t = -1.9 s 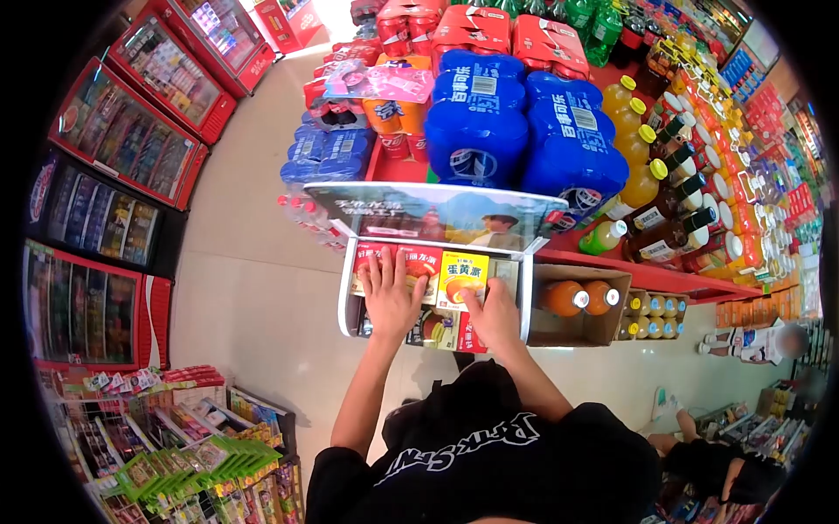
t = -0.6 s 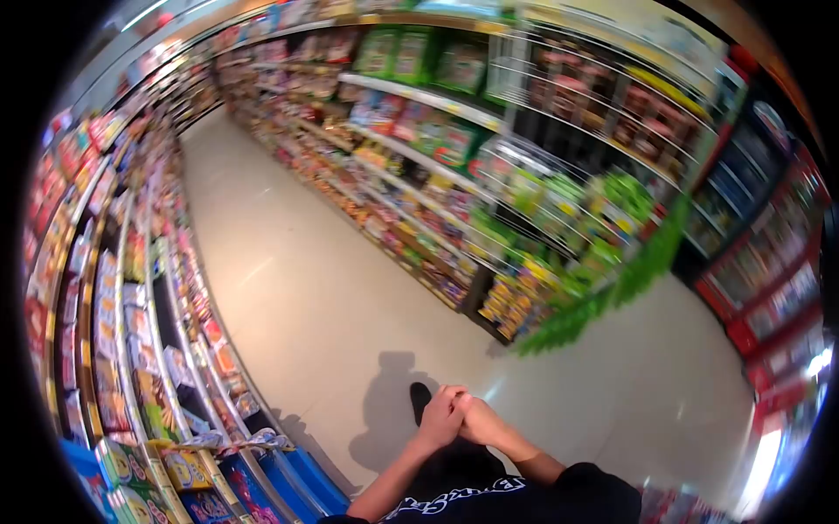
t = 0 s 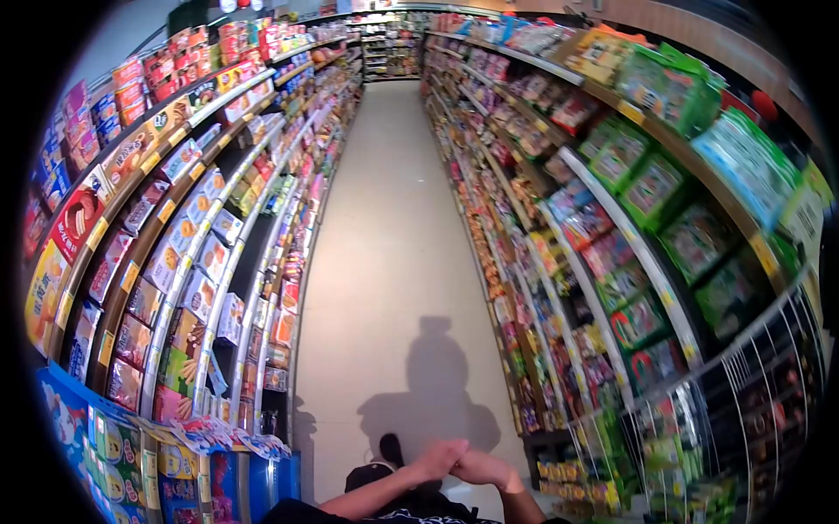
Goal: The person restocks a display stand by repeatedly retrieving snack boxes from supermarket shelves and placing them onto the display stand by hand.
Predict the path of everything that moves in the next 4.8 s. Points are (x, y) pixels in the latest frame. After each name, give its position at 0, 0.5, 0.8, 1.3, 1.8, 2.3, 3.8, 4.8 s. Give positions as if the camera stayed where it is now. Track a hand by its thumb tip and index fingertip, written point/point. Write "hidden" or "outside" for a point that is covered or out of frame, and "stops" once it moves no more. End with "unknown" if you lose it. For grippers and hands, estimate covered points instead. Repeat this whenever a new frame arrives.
small yellow egg-yolk pie box: hidden hidden hidden hidden hidden hidden (376, 135) (469, 296)
left hand: (461, 446)/(464, 452) (375, 288)/(381, 301) (350, 266)/(351, 257) (319, 178)/(316, 181) (247, 153)/(233, 152) (224, 158)/(214, 164) (363, 145)/(374, 134) (440, 274)/(475, 285)
right hand: (447, 464)/(441, 459) (370, 306)/(372, 311) (346, 266)/(350, 271) (316, 181)/(313, 186) (267, 159)/(261, 153) (220, 161)/(217, 162) (373, 144)/(386, 134) (455, 290)/(471, 316)

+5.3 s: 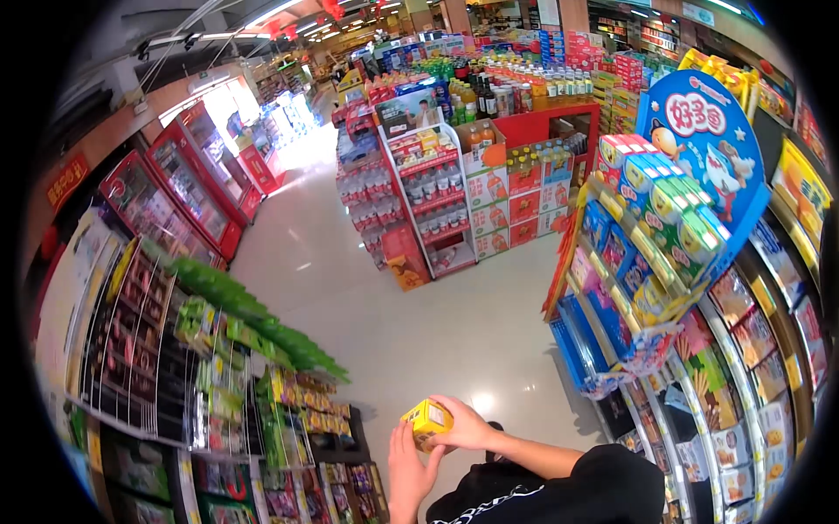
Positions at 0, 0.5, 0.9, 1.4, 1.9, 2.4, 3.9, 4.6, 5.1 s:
small yellow egg-yolk pie box: (427, 422) (457, 255) (422, 162) (414, 145) (405, 118) (392, 116) (372, 122) hidden hidden
left hand: (442, 449)/(408, 423) (459, 302)/(444, 292) (429, 205)/(429, 211) (412, 180)/(418, 187) (401, 147)/(394, 148) (393, 146)/(384, 146) (389, 189)/(398, 184) (395, 315)/(424, 317) (400, 455)/(426, 475)
right hand: (430, 441)/(432, 399) (467, 289)/(478, 283) (434, 202)/(449, 199) (423, 173)/(431, 177) (407, 140)/(410, 141) (397, 131)/(399, 135) (381, 177)/(391, 180) (384, 298)/(413, 314) (424, 478)/(452, 492)

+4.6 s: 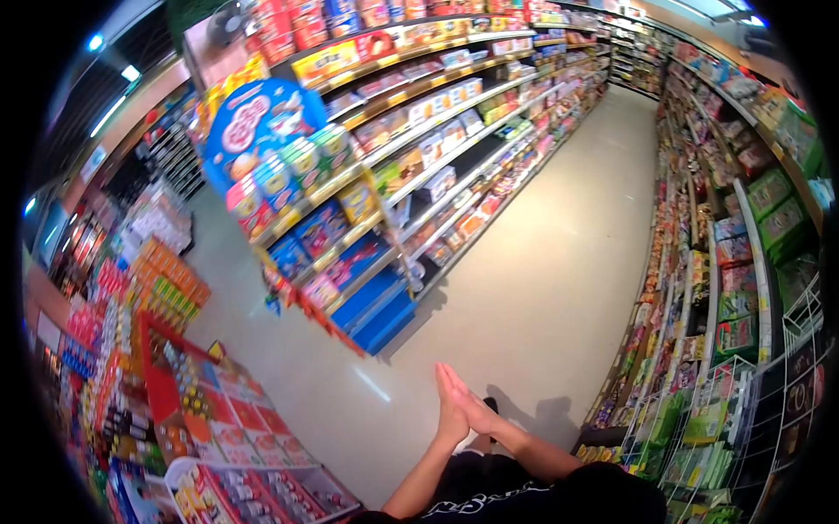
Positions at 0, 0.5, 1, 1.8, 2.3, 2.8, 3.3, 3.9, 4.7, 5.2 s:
pale blue Landy Castle cookie box: hidden (472, 87) (472, 87) (472, 87) (472, 87) (474, 88) (488, 82) (554, 129) (594, 231) (548, 285)
left hand: (458, 384)/(440, 367) (562, 265)/(557, 258) (605, 223)/(598, 231) (543, 136)/(532, 142) (506, 104)/(490, 107) (483, 87)/(469, 90) (492, 90)/(475, 89) (563, 132)/(556, 144) (604, 243)/(603, 259) (557, 298)/(551, 305)
right hand: (452, 390)/(446, 365) (559, 251)/(552, 247) (627, 199)/(612, 204) (562, 122)/(564, 127) (513, 101)/(509, 100) (481, 87)/(473, 84) (494, 80)/(490, 73) (553, 116)/(538, 117) (586, 214)/(581, 224) (532, 272)/(525, 278)

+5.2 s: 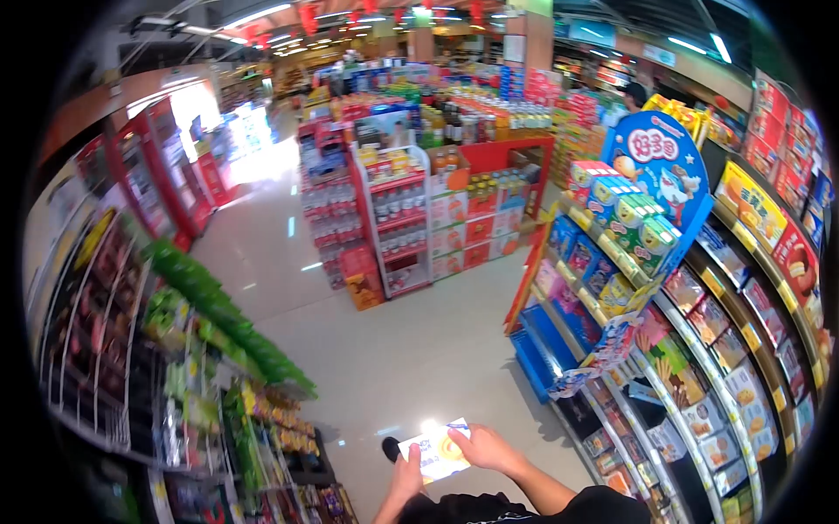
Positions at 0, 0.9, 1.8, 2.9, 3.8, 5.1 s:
pale blue Landy Castle cookie box: (437, 452) (381, 289) (376, 214) (379, 169) stops
left hand: (413, 445)/(420, 450) (362, 274)/(370, 295) (364, 209)/(362, 225) (372, 175)/(368, 168) (375, 170)/(366, 164) (397, 183)/(384, 181)
right hand: (452, 432)/(460, 437) (386, 270)/(397, 285) (379, 195)/(383, 203) (386, 165)/(389, 165) (392, 165)/(392, 164) (395, 154)/(394, 149)

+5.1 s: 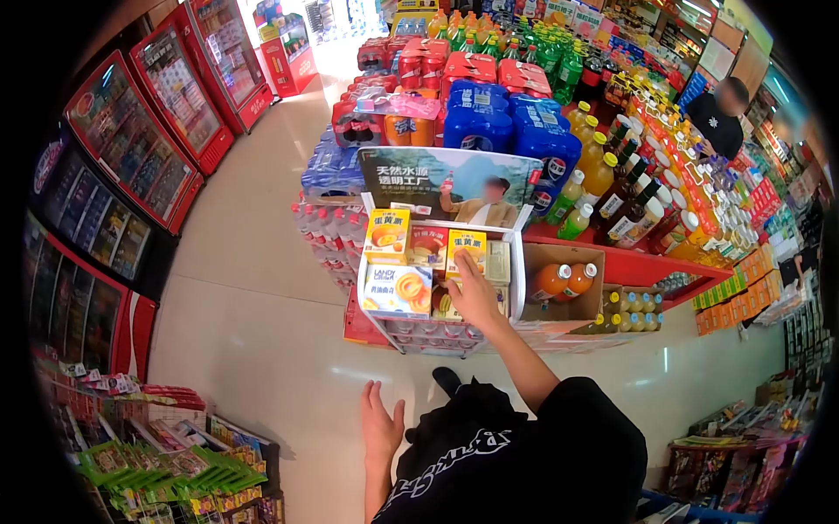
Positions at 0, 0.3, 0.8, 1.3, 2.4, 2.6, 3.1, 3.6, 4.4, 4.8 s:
left hand: (401, 404)/(377, 383) (439, 378)/(422, 353) (430, 395)/(412, 370) (362, 461)/(342, 440) outside outside outside unknown
right hand: (450, 281)/(458, 254) (459, 280)/(462, 255) (440, 281)/(442, 255) (434, 294)/(439, 262) outside/(219, 513) outside outside unknown

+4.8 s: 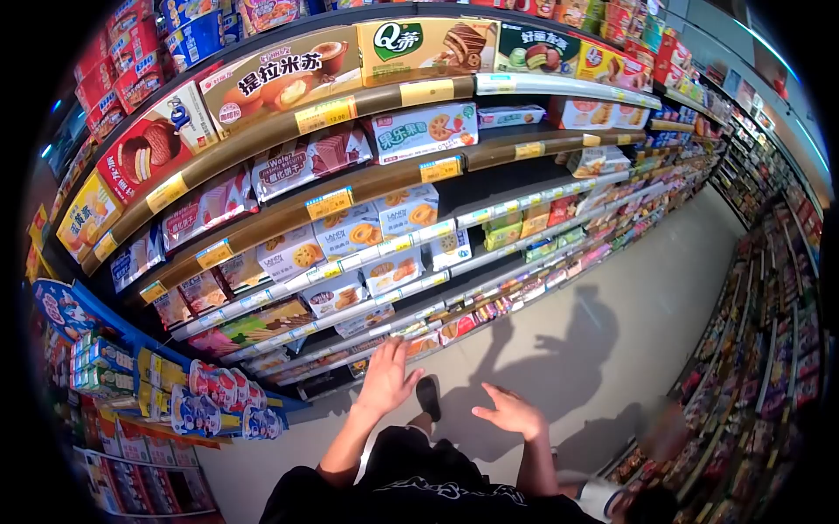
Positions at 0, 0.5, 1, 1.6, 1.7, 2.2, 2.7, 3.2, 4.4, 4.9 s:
pale blue Landy Castle cookie box: (408, 210) (408, 210) (413, 211) (493, 252) (504, 271) (576, 484) outside outside outside hidden
left hand: (420, 372)/(407, 342) (402, 228)/(387, 206) (413, 230)/(401, 213) (506, 264)/(463, 269) (516, 287)/(473, 302) (586, 505)/(559, 519) outside outside outside unknown
right hand: (475, 410)/(486, 383) (460, 245)/(466, 217) (436, 218)/(430, 201) (521, 234)/(477, 222) (528, 249)/(484, 235) (582, 470)/(549, 472) outside outside outside unknown

